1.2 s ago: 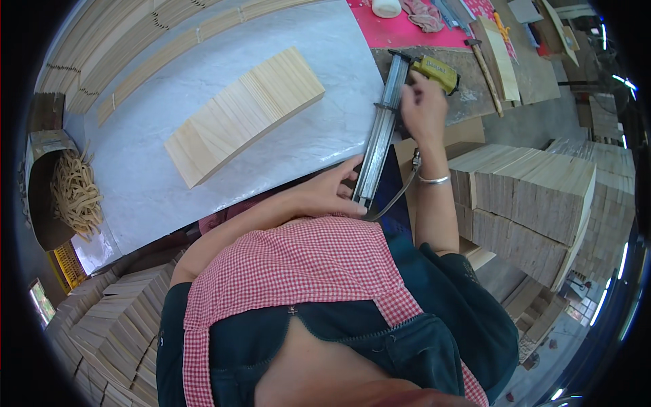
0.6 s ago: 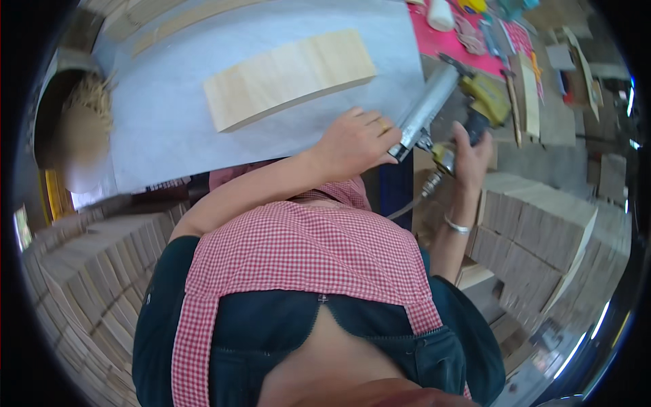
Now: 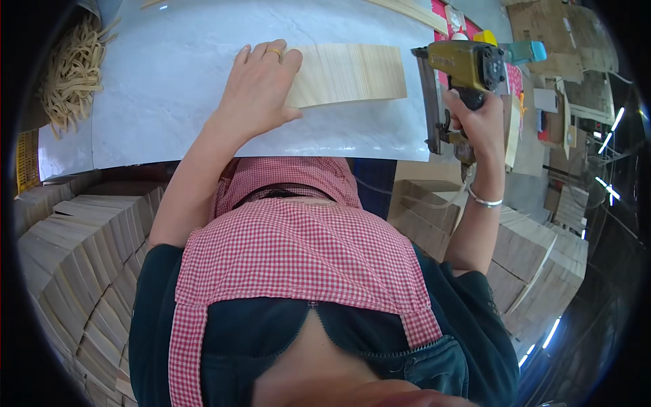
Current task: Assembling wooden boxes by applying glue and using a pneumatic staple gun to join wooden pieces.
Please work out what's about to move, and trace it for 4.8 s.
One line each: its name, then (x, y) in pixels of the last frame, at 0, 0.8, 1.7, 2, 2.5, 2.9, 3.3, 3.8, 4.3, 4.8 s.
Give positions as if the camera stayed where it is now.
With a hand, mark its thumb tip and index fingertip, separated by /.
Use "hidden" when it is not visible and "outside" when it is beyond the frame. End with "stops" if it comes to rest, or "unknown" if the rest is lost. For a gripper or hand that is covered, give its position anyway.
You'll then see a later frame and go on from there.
yellow pneumatic staple gun: (456, 81) (448, 72) (427, 119) (426, 117) (429, 114) (354, 123) (346, 125) (344, 97) (333, 87) (338, 55)
stack of light wooden slats: (323, 75) (324, 77) (323, 72) (325, 73) (330, 73) (313, 69) (315, 68) (302, 65) (292, 65) (295, 79)
left hand: (291, 102)/(290, 63) (291, 102)/(293, 62) (286, 108)/(277, 76) (287, 110)/(277, 79) (282, 111)/(272, 79) (281, 118)/(272, 81) (285, 116)/(274, 79) (287, 111)/(270, 75) (285, 111)/(264, 75) (287, 101)/(253, 81)
right hand: (451, 91)/(458, 103) (441, 77)/(451, 95) (417, 134)/(425, 139) (413, 135)/(420, 142) (409, 133)/(418, 139) (341, 149)/(358, 145) (330, 153)/(348, 152) (334, 130)/(347, 117) (324, 122)/(338, 107) (328, 89)/(349, 79)

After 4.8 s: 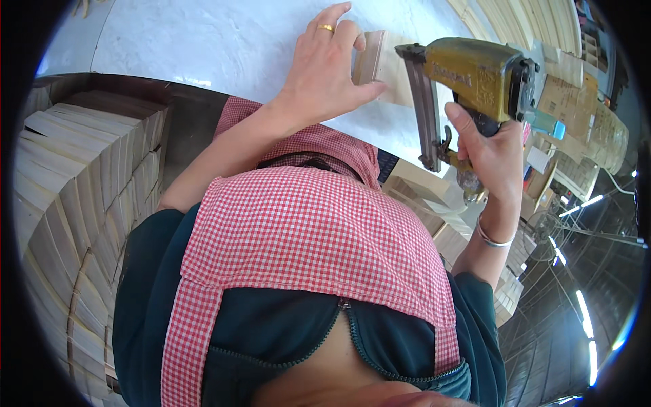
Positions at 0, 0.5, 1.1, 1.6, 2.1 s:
yellow pneumatic staple gun: (465, 88) (469, 76) (502, 106) (496, 104) (504, 110)
stack of light wooden slats: (397, 69) (398, 70) (409, 76) (412, 78) (414, 80)
left hand: (379, 85)/(361, 48) (372, 88)/(353, 55) (418, 96)/(434, 78) stops
right hand: (446, 113)/(456, 108) (454, 91)/(463, 91) (494, 118)/(497, 126) (487, 116)/(490, 120) (497, 118)/(497, 127)

